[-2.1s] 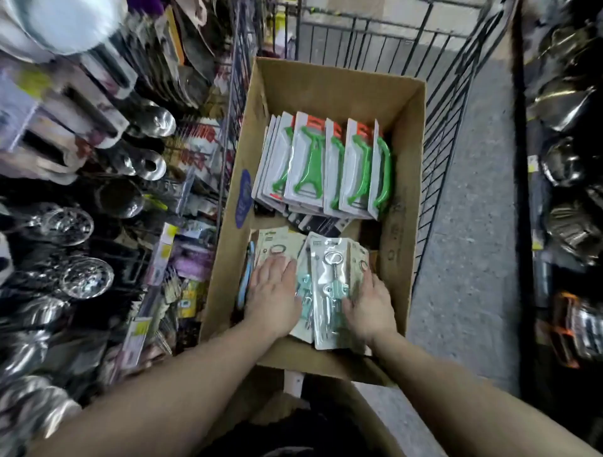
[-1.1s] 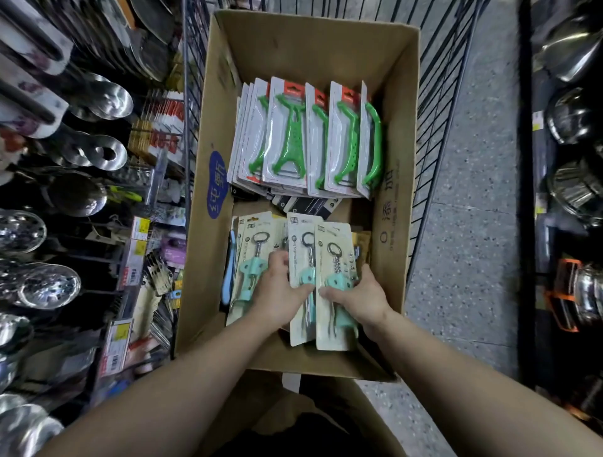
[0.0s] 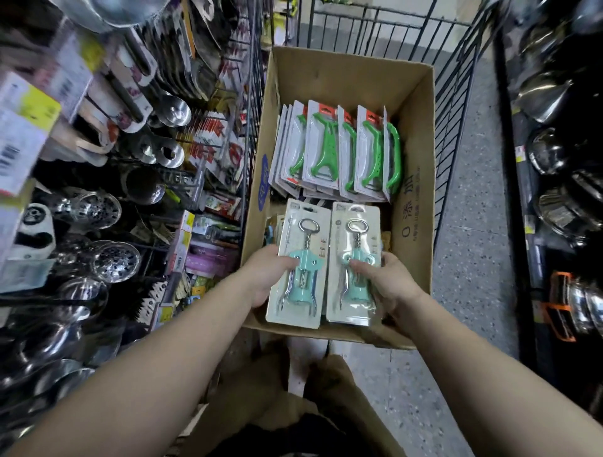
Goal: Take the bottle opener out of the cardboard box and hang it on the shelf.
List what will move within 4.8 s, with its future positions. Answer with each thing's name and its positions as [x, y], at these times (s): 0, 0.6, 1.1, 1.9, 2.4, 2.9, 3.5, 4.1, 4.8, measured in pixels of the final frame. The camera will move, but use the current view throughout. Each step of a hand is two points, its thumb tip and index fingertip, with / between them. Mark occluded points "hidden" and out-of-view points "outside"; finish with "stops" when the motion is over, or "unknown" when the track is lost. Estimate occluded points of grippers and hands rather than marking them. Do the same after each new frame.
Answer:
packaged mint-green corkscrew bottle opener: [301, 265] [309, 346] outside hidden hidden hidden hidden hidden hidden
packaged mint-green corkscrew bottle opener: [354, 264] [406, 355] outside hidden hidden hidden hidden hidden hidden
left hand: [297, 264]/[303, 257] [316, 348]/[306, 328] outside unknown
right hand: [347, 263]/[359, 258] [385, 328]/[388, 298] outside unknown

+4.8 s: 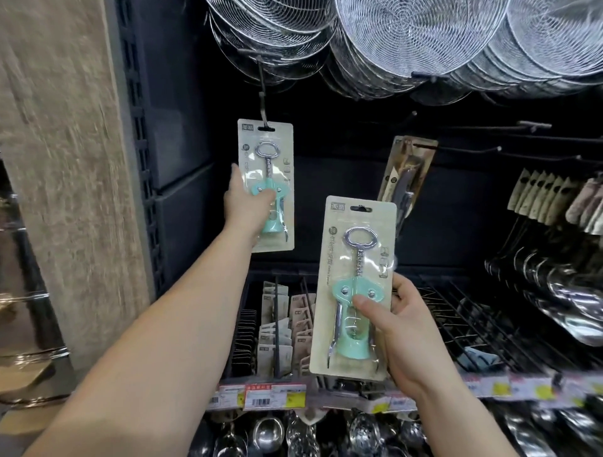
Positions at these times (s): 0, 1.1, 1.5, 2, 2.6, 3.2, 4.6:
packaged mint-green corkscrew bottle opener: [355, 287] [265, 187] [263, 188] [264, 195] [266, 183] [265, 175] hidden
left hand: [273, 192]/[239, 162] [261, 271]/[231, 201] [259, 261]/[229, 208] [267, 263]/[239, 215] [268, 231]/[251, 224] [336, 350]/[322, 316] outside
right hand: [352, 297]/[366, 272] [259, 223]/[291, 162] [258, 214]/[284, 160] [262, 213]/[289, 173] [264, 202]/[285, 188] [365, 340]/[392, 310] outside

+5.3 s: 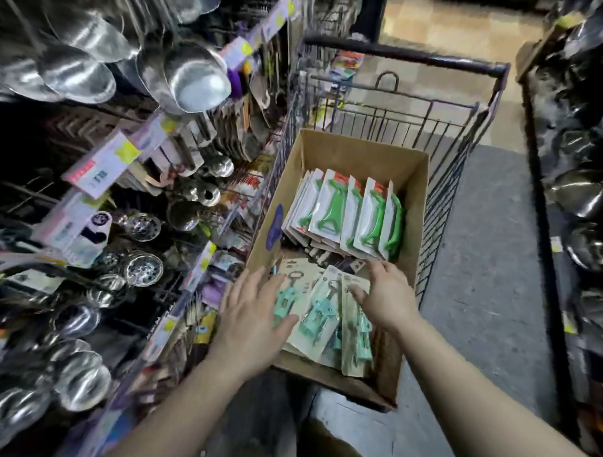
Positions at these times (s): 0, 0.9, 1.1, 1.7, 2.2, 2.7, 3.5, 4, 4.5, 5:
packaged mint-green corkscrew bottle opener: [319, 313] [319, 313] [319, 313] [320, 310] [317, 280] [299, 269] [267, 339] outside outside hidden
packaged mint-green corkscrew bottle opener: [356, 326] [356, 326] [353, 319] [350, 325] [358, 286] [343, 266] [327, 309] outside outside hidden
left hand: [300, 306]/[281, 265] [333, 299]/[317, 273] [336, 306]/[315, 280] [322, 291]/[320, 301] [309, 258]/[313, 268] [280, 233]/[283, 251] [289, 327]/[267, 310] outside unknown
right hand: [350, 282]/[369, 253] [342, 326]/[368, 310] [341, 324]/[373, 311] [329, 324]/[355, 328] [341, 283]/[369, 280] [331, 262]/[351, 256] [319, 316]/[327, 291] outside/[120, 441] outside unknown

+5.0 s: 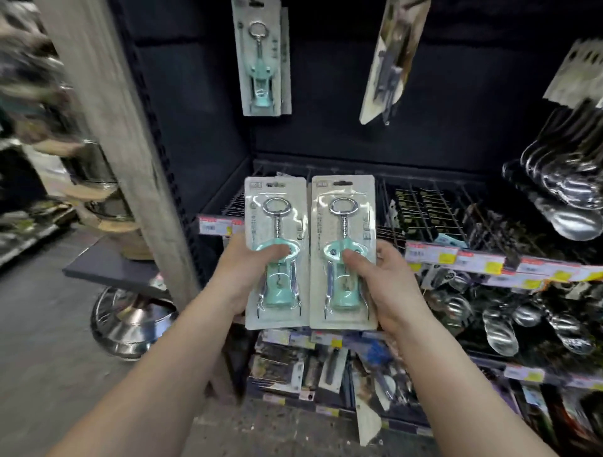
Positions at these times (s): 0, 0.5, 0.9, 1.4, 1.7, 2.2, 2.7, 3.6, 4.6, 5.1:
packaged mint-green corkscrew bottle opener: [277, 253] [250, 188] [235, 155] [216, 94] [216, 56] [226, 58] [253, 66] hidden hidden hidden
packaged mint-green corkscrew bottle opener: [344, 253] [310, 182] [293, 149] [284, 124] [280, 127] [290, 134] [305, 134] [227, 53] [226, 54] [249, 61]
left hand: [287, 250]/[281, 233] [261, 185]/[254, 173] [247, 147]/[232, 137] [220, 101]/[206, 77] [220, 64]/[211, 40] [230, 60]/[232, 45] [261, 67]/[251, 58] [230, 90]/[191, 37] [230, 109]/[209, 85] [247, 104]/[243, 98]
right hand: [338, 248]/[349, 240] [309, 185]/[314, 175] [293, 150]/[300, 142] [286, 128]/[294, 120] [281, 131]/[290, 124] [293, 138]/[302, 130] [307, 138]/[317, 129] [229, 76]/[242, 56] [232, 85]/[242, 50] [252, 83]/[267, 63]

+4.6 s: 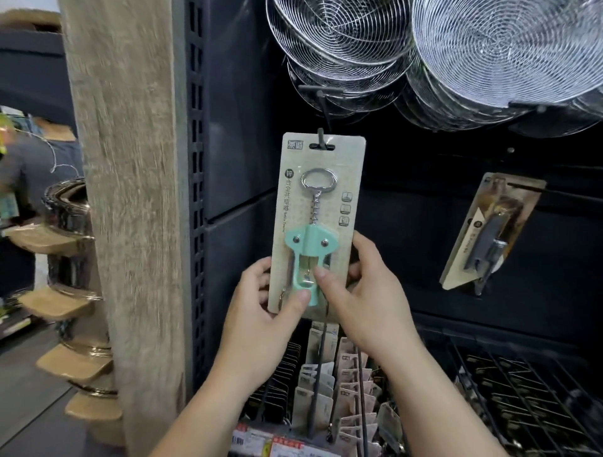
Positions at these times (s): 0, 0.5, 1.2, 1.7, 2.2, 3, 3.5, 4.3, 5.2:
packaged mint-green corkscrew bottle opener: [316, 229] [321, 217] stops
left hand: [308, 292]/[286, 262] [313, 265]/[305, 253] [352, 339]/[335, 300] outside unknown
right hand: [318, 267]/[334, 225] [322, 242]/[340, 219] [389, 325]/[421, 287] outside unknown

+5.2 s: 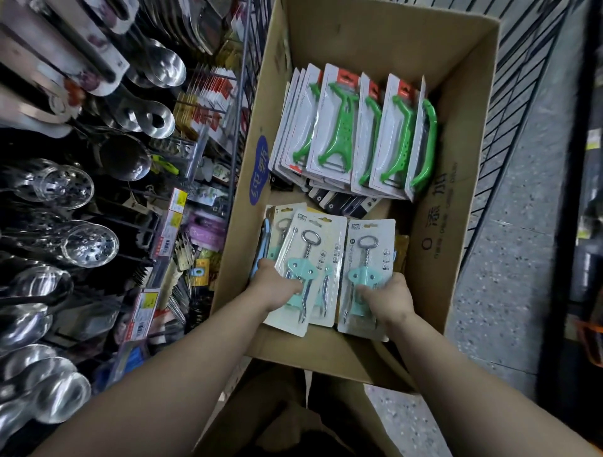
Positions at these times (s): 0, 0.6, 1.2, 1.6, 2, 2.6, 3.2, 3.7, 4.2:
packaged mint-green corkscrew bottle opener: [301, 270] [294, 248] [280, 327] outside outside hidden hidden hidden hidden
packaged mint-green corkscrew bottle opener: [367, 278] [375, 258] [381, 303] outside outside hidden hidden hidden hidden
left hand: [298, 283]/[272, 262] [294, 259]/[270, 243] [289, 338]/[254, 325] outside outside unknown
right hand: [357, 284]/[379, 277] [368, 255]/[384, 247] [360, 296]/[372, 272] [209, 449]/[215, 415] outside unknown

